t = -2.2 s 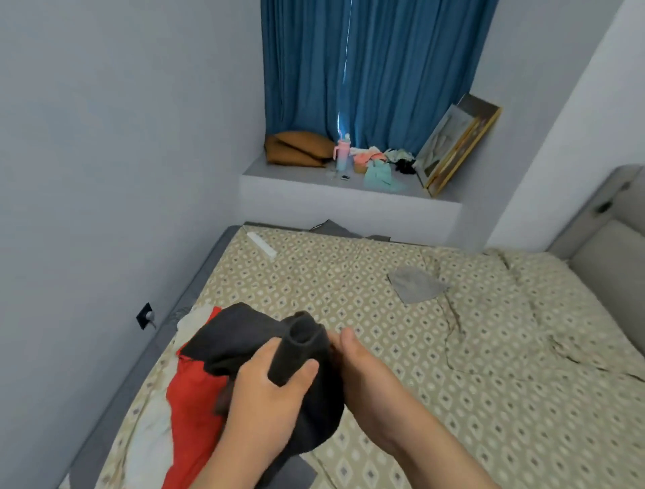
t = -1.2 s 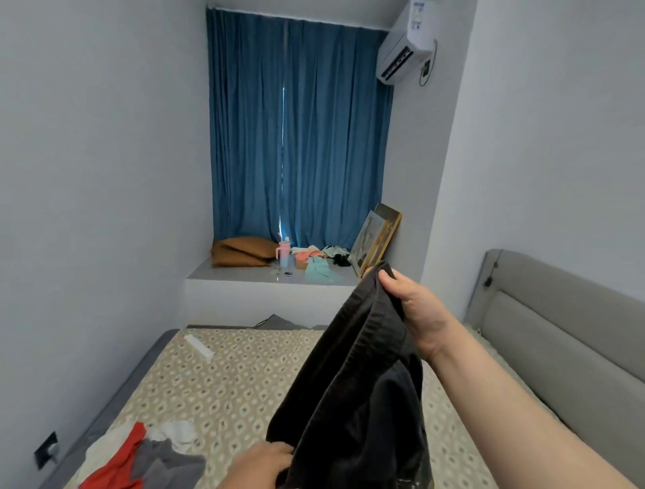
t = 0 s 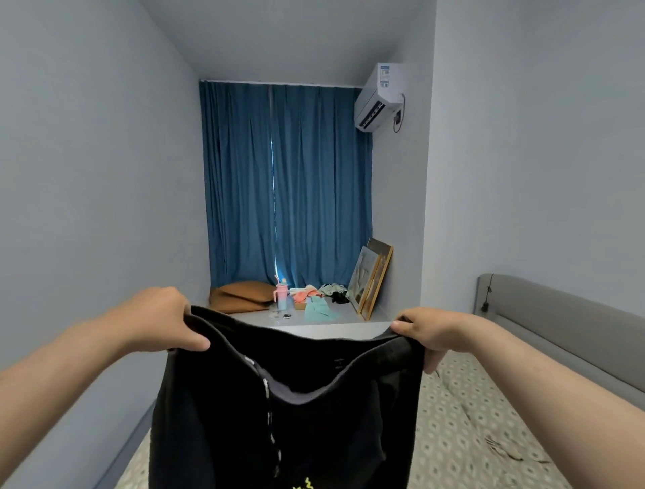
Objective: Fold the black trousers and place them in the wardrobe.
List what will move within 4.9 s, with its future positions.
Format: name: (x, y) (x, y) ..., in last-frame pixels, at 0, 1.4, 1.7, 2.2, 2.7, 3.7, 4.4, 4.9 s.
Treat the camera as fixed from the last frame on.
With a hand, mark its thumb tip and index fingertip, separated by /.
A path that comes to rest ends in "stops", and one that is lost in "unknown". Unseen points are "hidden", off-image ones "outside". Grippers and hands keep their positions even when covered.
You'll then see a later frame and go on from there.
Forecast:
black trousers with yellow print: (287, 418) (298, 412) (300, 399) (312, 391) (265, 388) (281, 383) (296, 398) (285, 408)
left hand: (202, 342)/(175, 338) (213, 364)/(186, 354) (195, 322)/(178, 323) (202, 332)/(187, 327) (179, 298)/(178, 287) (181, 307)/(181, 320) (292, 327)/(306, 337) (248, 379)/(231, 366)
right hand: (391, 324)/(395, 336) (426, 306)/(412, 304) (420, 303)/(405, 308) (415, 279)/(405, 269) (406, 310)/(397, 312) (384, 304)/(382, 303) (302, 328)/(290, 333) (311, 335)/(297, 332)

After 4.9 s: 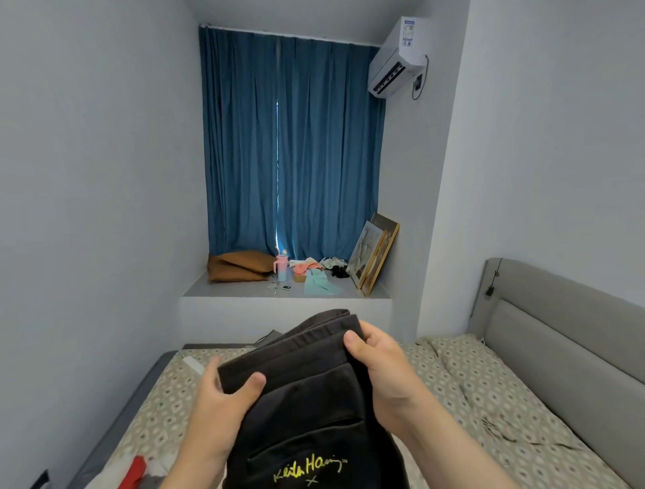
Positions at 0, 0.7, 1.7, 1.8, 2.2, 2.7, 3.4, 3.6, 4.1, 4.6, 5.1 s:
black trousers with yellow print: (307, 413) outside outside outside outside outside outside outside outside outside outside
left hand: (264, 376)/(242, 357) (279, 432)/(290, 419) outside outside outside outside outside outside outside outside outside
right hand: (340, 331)/(324, 327) (374, 409)/(361, 407) outside outside outside outside outside outside outside outside outside

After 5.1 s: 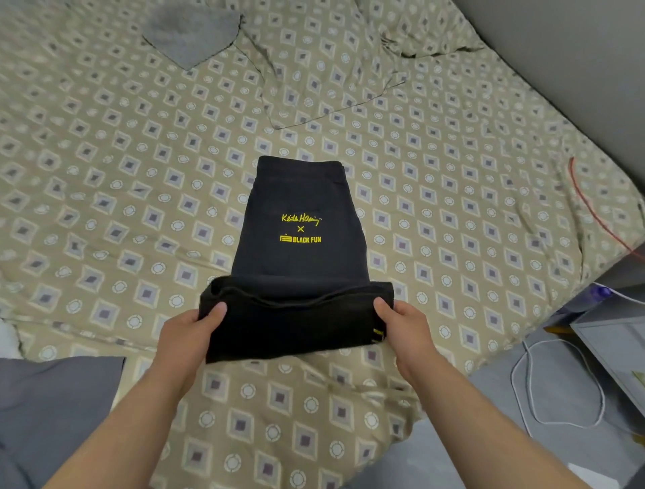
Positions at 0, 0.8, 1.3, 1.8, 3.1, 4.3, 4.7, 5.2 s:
black trousers with yellow print: (298, 274) (295, 220) (297, 217) (309, 276) hidden hidden hidden hidden
left hand: (222, 305)/(225, 315) (228, 151)/(231, 172) (259, 216)/(254, 224) (280, 256)/(273, 260) unknown
right hand: (376, 303)/(370, 311) (361, 162)/(366, 175) (335, 211)/(337, 212) (349, 267)/(347, 265) unknown

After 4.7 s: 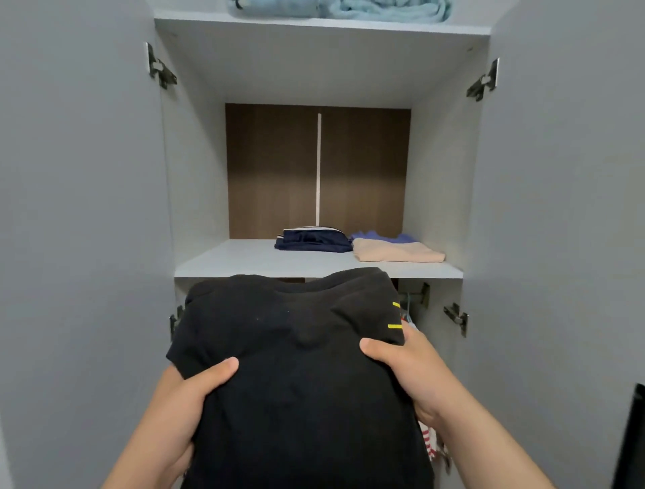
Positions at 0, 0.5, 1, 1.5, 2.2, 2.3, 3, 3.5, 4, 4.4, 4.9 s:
black trousers with yellow print: (297, 383) (315, 300) (309, 258) (311, 273) (310, 266) (311, 265) (310, 260) (314, 254) (307, 255) (307, 255) hidden
left hand: (238, 367)/(235, 338) (279, 266)/(276, 259) (285, 229)/(286, 236) (306, 253)/(292, 246) (307, 248)/(297, 241) (308, 252)/(300, 249) (307, 258)/(302, 250) (319, 261)/(318, 252) (344, 283)/(349, 273) (381, 357)/(388, 334) outside
right hand: (359, 344)/(355, 325) (358, 260)/(353, 253) (341, 227)/(341, 231) (322, 248)/(331, 245) (324, 242)/(332, 244) (320, 240)/(323, 246) (325, 250)/(327, 254) (362, 258)/(361, 258) (395, 286)/(395, 284) (445, 368)/(453, 348) outside

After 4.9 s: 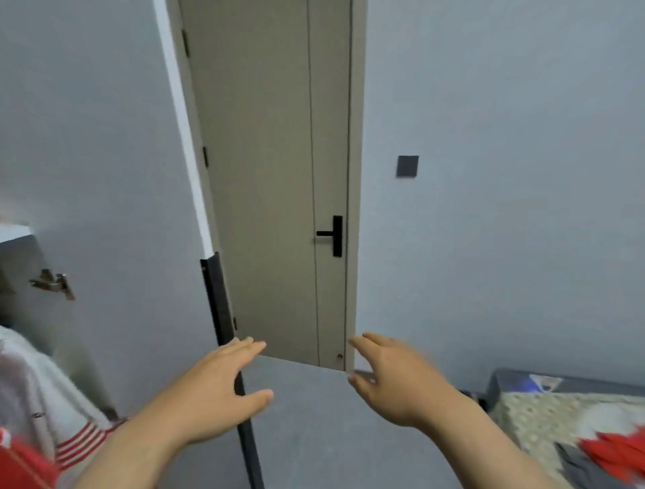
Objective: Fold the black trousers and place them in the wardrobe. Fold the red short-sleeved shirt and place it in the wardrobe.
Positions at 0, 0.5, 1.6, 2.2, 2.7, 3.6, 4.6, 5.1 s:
red short-sleeved polo shirt: (617, 452) (617, 452) (617, 452) outside outside outside outside outside
left hand: (273, 387)/(267, 330) (605, 421)/(572, 367) (637, 417)/(641, 419) (615, 452)/(619, 450) (644, 394)/outside outside outside outside
right hand: (349, 367)/(349, 330) outside outside (641, 467)/outside outside outside outside outside

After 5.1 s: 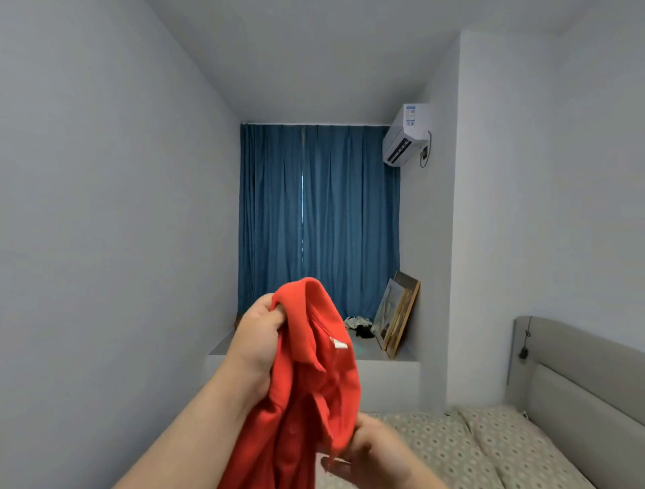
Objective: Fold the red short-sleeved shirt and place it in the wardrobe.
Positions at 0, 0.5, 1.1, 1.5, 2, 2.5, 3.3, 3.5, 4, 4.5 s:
red short-sleeved polo shirt: (300, 393) (278, 393) (270, 407) (286, 440) outside outside outside outside outside outside
left hand: (292, 302)/(301, 300) (258, 277)/(269, 275) (250, 274)/(261, 271) (219, 336)/(215, 347) (239, 372)/(246, 380) (327, 368)/(337, 392) outside outside outside outside
right hand: (338, 462)/(307, 427) (304, 405)/(296, 391) (316, 423)/(302, 423) (400, 362)/(390, 359) (456, 415)/(469, 444) outside outside outside outside outside

